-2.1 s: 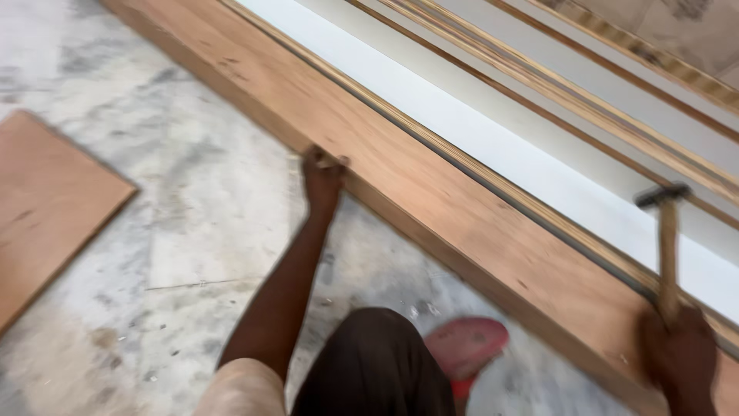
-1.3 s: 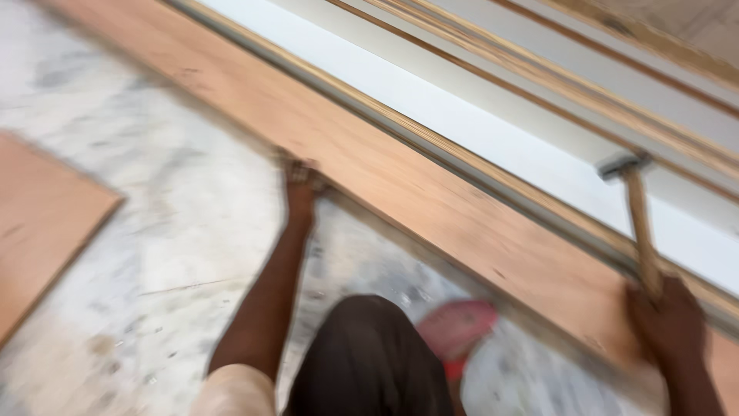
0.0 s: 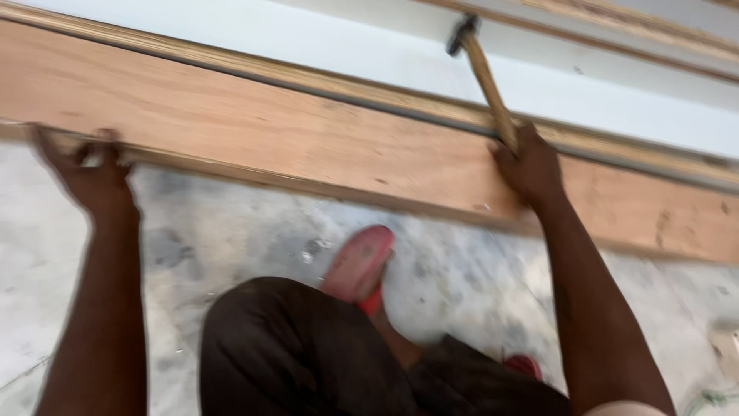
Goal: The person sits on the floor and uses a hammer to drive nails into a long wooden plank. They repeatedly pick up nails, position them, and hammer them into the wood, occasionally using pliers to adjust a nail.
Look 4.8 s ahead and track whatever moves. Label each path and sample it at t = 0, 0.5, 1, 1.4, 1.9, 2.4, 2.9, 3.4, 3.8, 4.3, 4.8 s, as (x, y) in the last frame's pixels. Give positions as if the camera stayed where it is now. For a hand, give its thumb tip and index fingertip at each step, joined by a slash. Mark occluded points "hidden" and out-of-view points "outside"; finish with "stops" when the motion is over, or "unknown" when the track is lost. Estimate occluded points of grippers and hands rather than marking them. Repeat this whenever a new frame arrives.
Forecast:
wooden-handled ball-peen hammer: (491, 92) (503, 98) (499, 106) (503, 104) (546, 111) (517, 267) (581, 259) (576, 255) (513, 266) (502, 257) (507, 259)
left hand: (113, 144)/(43, 132) (430, 216)/(454, 145) (434, 198)/(459, 132) (438, 200)/(458, 132) (441, 195)/(460, 129) (434, 194)/(451, 128) (432, 193)/(451, 128) (435, 194)/(454, 128) (437, 199)/(454, 131) (438, 195)/(455, 128) (438, 193)/(456, 125)
right hand: (491, 145)/(515, 140) (492, 125)/(521, 118) (487, 126)/(516, 118) (490, 125)/(519, 115) (525, 143)/(551, 129) (485, 336)/(497, 331) (519, 344)/(543, 332) (528, 335)/(544, 331) (489, 317)/(506, 325) (480, 310)/(499, 318) (503, 320)/(519, 317)

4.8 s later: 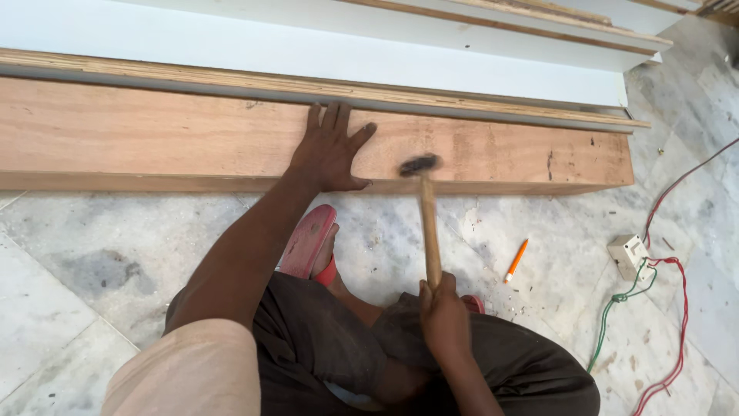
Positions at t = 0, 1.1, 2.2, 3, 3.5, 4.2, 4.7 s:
wooden-handled ball-peen hammer: (431, 231) (425, 240) (490, 217) (428, 279) (431, 273) (424, 268) (427, 274)
left hand: (366, 185)/(371, 123) (370, 197)/(366, 129) (367, 187)/(362, 121) (369, 184)/(365, 119) (382, 186)/(385, 129) (449, 183)/(450, 128) (450, 180)/(447, 129)
right hand: (437, 282)/(448, 277) (421, 279)/(436, 279) (469, 274)/(476, 278) (415, 307)/(417, 315) (415, 285)/(412, 294) (405, 292)/(403, 297) (412, 288)/(407, 296)

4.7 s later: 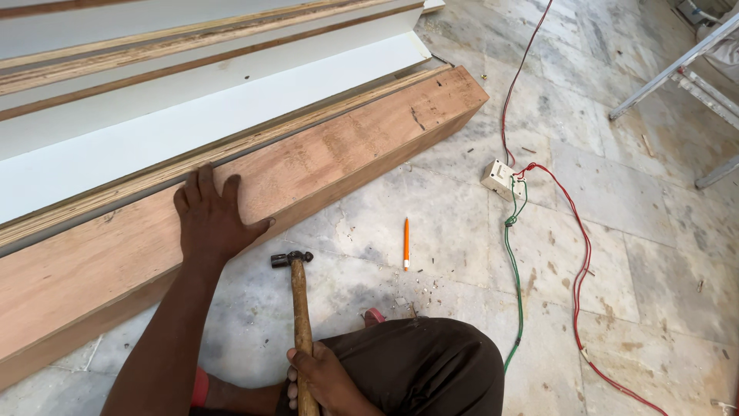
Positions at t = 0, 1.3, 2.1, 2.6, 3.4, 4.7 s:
wooden-handled ball-peen hammer: (301, 324) (236, 373) stops
blue plastic nail packet: hidden outside outside outside (359, 276) (358, 283)
left hand: (268, 224)/(233, 179) (265, 359)/(250, 341) (238, 365)/(217, 349) (270, 375)/(254, 346) (329, 333)/(323, 315) (333, 283)/(330, 274)
right hand: (288, 350)/(292, 358) (582, 356)/(581, 362) outside outside (365, 255)/(367, 258) (366, 279)/(356, 267)

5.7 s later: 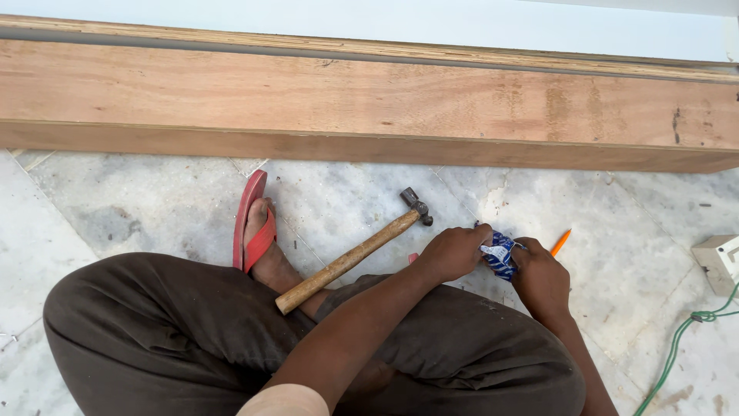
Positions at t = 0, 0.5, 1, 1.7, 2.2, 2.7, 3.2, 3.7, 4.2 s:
blue plastic nail packet: (499, 254) (500, 255) (512, 252) (510, 253) (509, 253) (510, 257) (514, 261) (485, 271) (485, 271)
thin steel nail: hidden hidden hidden hidden hidden hidden (547, 266) (461, 238) hidden
left hand: (479, 255)/(485, 242) (480, 252)/(485, 236) (493, 254)/(498, 241) (489, 255)/(496, 244) (489, 257)/(496, 246) (488, 254)/(495, 243) (493, 252)/(505, 237) (431, 216)/(462, 222) (360, 224)/(368, 220)
right hand: (516, 268)/(512, 253) (512, 269)/(514, 258) (527, 274)/(526, 261) (531, 276)/(527, 269) (527, 274)/(525, 271) (528, 273)/(535, 270) (551, 274)/(554, 280) (470, 241)/(472, 253) (363, 233)/(372, 230)

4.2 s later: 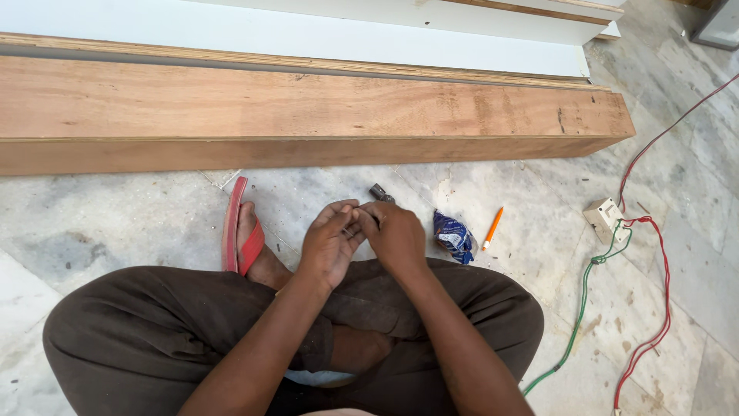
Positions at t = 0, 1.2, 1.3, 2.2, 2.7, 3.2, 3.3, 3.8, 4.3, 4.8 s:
wooden-handled ball-peen hammer: (380, 194) (363, 234) (369, 236) (383, 212) (379, 211) stops
thin steel nail: hidden (314, 212) (314, 208) (354, 124) (336, 127) (335, 123) (334, 122) (344, 122) stops
left hand: (347, 208)/(353, 204) (317, 203)/(308, 204) (320, 199)/(310, 199) (356, 121)/(354, 116) (338, 127)/(336, 121) (334, 126)/(333, 127) (335, 126)/(334, 127) (342, 126)/(343, 124) stops
right hand: (356, 212)/(361, 211) (366, 229)/(362, 232) (367, 228)/(359, 231) (364, 227)/(368, 213) (360, 227)/(363, 216) stops

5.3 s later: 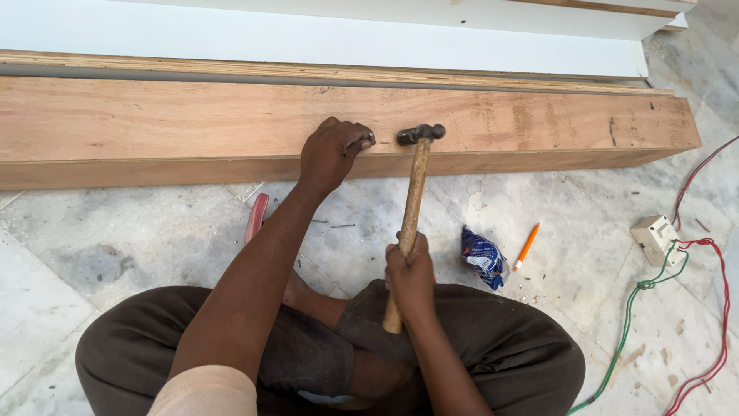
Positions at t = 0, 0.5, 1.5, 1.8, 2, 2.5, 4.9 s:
wooden-handled ball-peen hammer: (410, 225) (416, 214) (431, 193) (423, 204) (416, 213) (416, 252) (348, 277)
left hand: (371, 142)/(368, 140) (367, 145)/(364, 145) (367, 147)/(364, 147) (364, 148)/(361, 148) (368, 147)/(366, 148) (334, 137)/(334, 119) (205, 190)/(197, 156)
right hand: (389, 248)/(395, 237) (410, 255)/(421, 240) (421, 249)/(439, 231) (419, 249)/(431, 239) (409, 248)/(423, 240) (404, 264)/(404, 265) outside

